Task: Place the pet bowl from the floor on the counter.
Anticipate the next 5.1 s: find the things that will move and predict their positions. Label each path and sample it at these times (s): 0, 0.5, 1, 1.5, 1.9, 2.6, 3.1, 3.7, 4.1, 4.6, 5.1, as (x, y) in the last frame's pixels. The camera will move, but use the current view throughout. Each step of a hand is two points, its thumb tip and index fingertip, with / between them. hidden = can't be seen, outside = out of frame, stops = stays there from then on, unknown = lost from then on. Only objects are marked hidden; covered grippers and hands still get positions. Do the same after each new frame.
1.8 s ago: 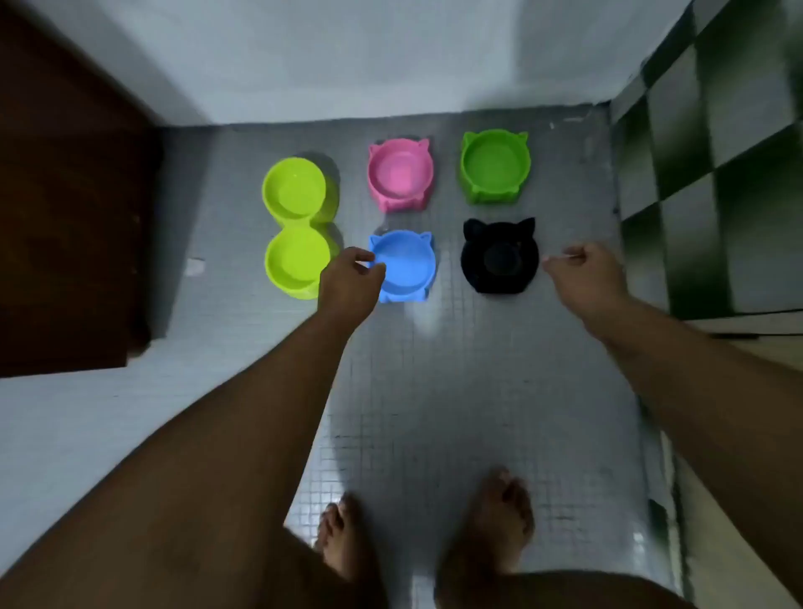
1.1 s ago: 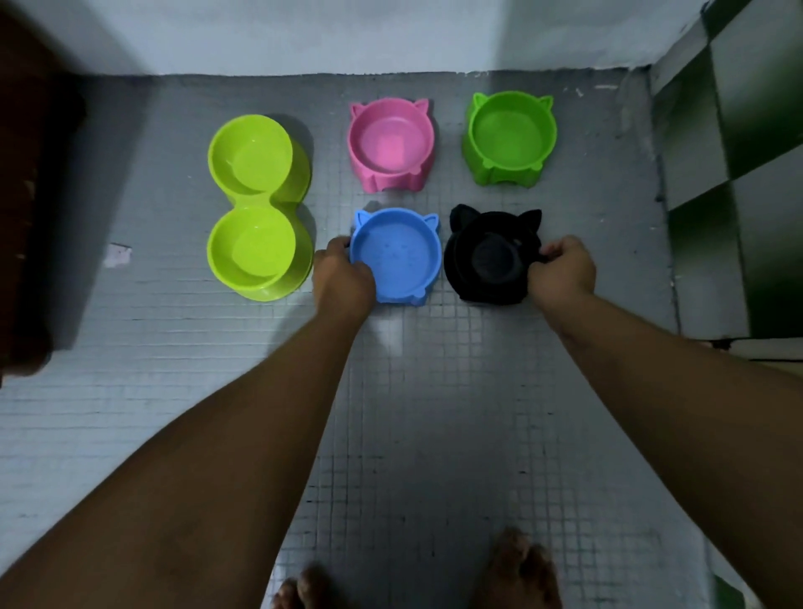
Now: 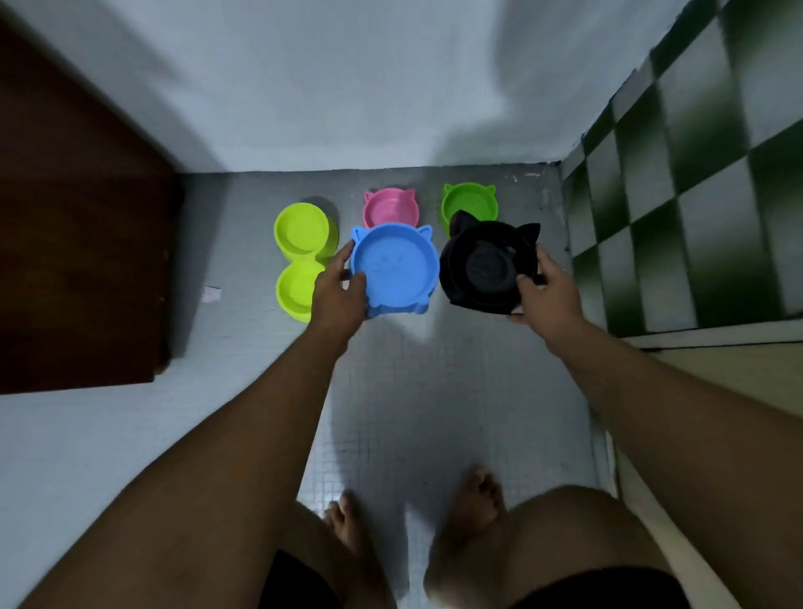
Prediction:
blue cat-shaped pet bowl: (395, 267) (333, 77) hidden hidden hidden hidden hidden hidden hidden hidden hidden
black cat-shaped pet bowl: (487, 264) outside hidden hidden hidden hidden hidden hidden hidden hidden hidden
left hand: (361, 275)/(354, 243) (108, 84)/outside unknown
right hand: (519, 279)/(528, 242) outside unknown

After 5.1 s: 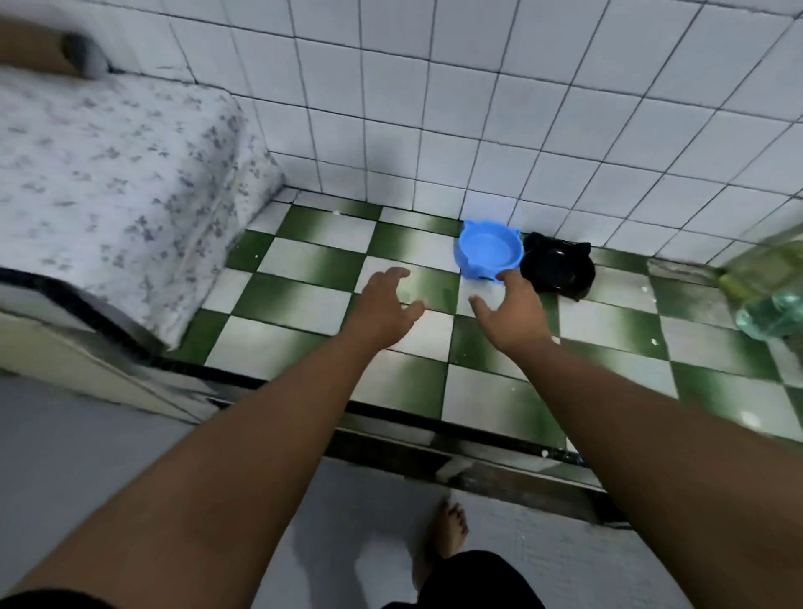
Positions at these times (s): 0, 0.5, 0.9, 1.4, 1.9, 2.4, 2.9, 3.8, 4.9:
left hand: (425, 302)/(406, 274) (51, 481)/(20, 450) outside outside outside outside outside outside outside
right hand: (473, 298)/(497, 280) (113, 431)/(140, 383) outside outside outside outside outside outside outside

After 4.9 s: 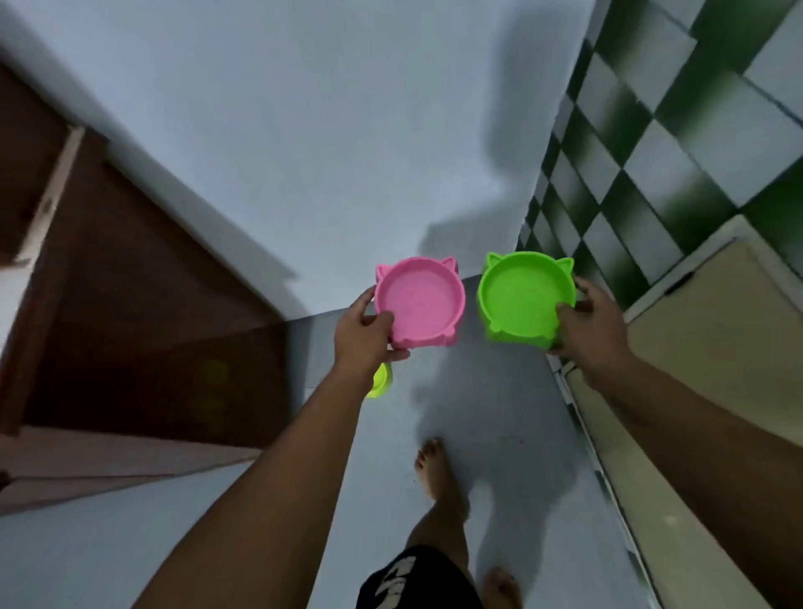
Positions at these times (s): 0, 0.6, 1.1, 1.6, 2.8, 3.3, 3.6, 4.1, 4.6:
pink cat-shaped pet bowl: (419, 301) (520, 523) outside hidden hidden hidden hidden hidden hidden
green cat-shaped pet bowl: (524, 296) (779, 597) outside hidden hidden hidden hidden hidden hidden
left hand: (389, 323)/(376, 293) (463, 540)/(450, 470) outside unknown
right hand: (558, 307)/(561, 280) outside outside unknown

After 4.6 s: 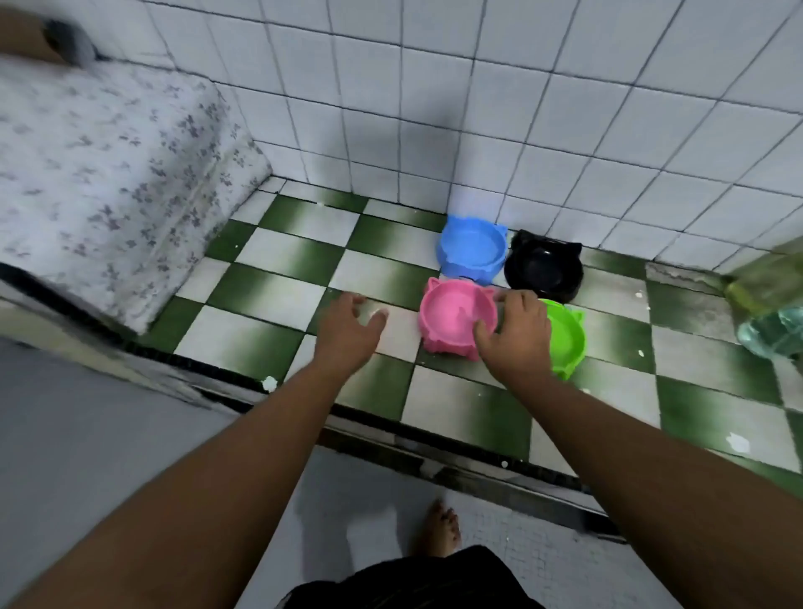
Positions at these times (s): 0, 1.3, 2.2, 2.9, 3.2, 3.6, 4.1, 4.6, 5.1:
left hand: (383, 310)/(363, 301) outside outside outside outside outside outside outside outside
right hand: (480, 322)/(499, 305) outside outside outside outside outside outside outside outside

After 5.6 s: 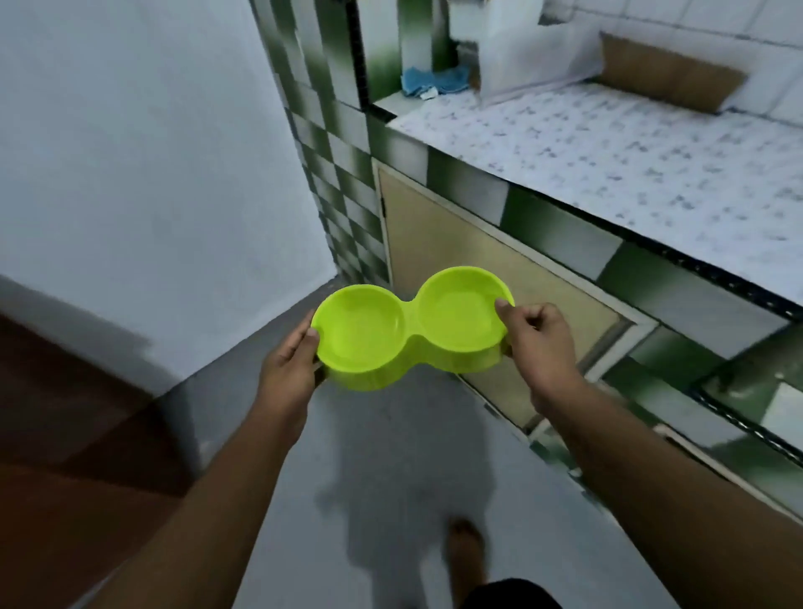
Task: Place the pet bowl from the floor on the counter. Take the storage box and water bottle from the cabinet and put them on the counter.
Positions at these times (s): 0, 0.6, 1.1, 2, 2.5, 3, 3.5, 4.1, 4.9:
lime double pet bowl: (413, 326) (763, 526) outside outside outside outside outside stops
left hand: (313, 332)/(316, 313) (617, 457)/(617, 445) outside outside outside outside outside outside (679, 508)/(666, 472)
right hand: (500, 298)/(514, 317) outside outside outside outside outside outside outside (723, 546)/(759, 540)

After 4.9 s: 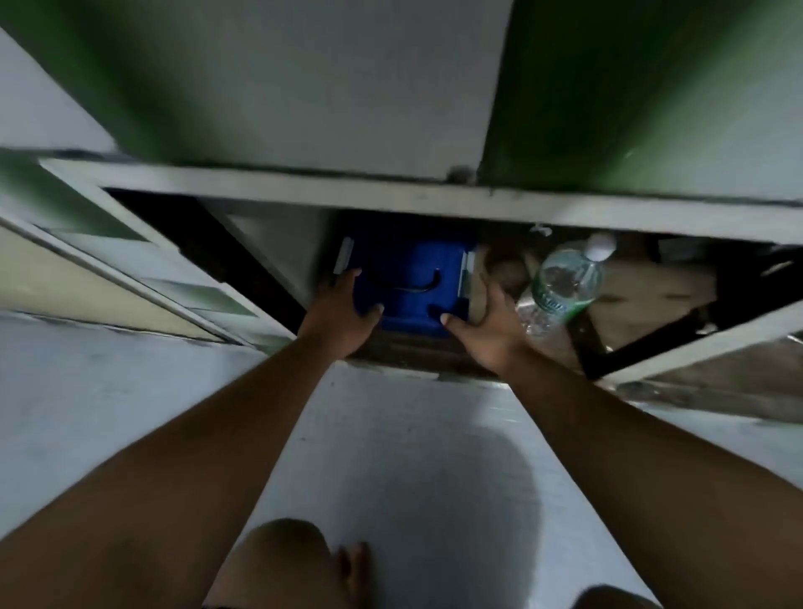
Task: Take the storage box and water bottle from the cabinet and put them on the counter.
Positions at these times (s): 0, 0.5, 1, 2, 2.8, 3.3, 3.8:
blue storage box with handle: (408, 276) (405, 282) (411, 315) hidden hidden hidden outside
left hand: (383, 306)/(358, 269) (381, 291)/(350, 246) (389, 344)/(345, 290) unknown
right hand: (441, 318)/(483, 277) (422, 316)/(441, 267) (437, 375)/(468, 301) unknown

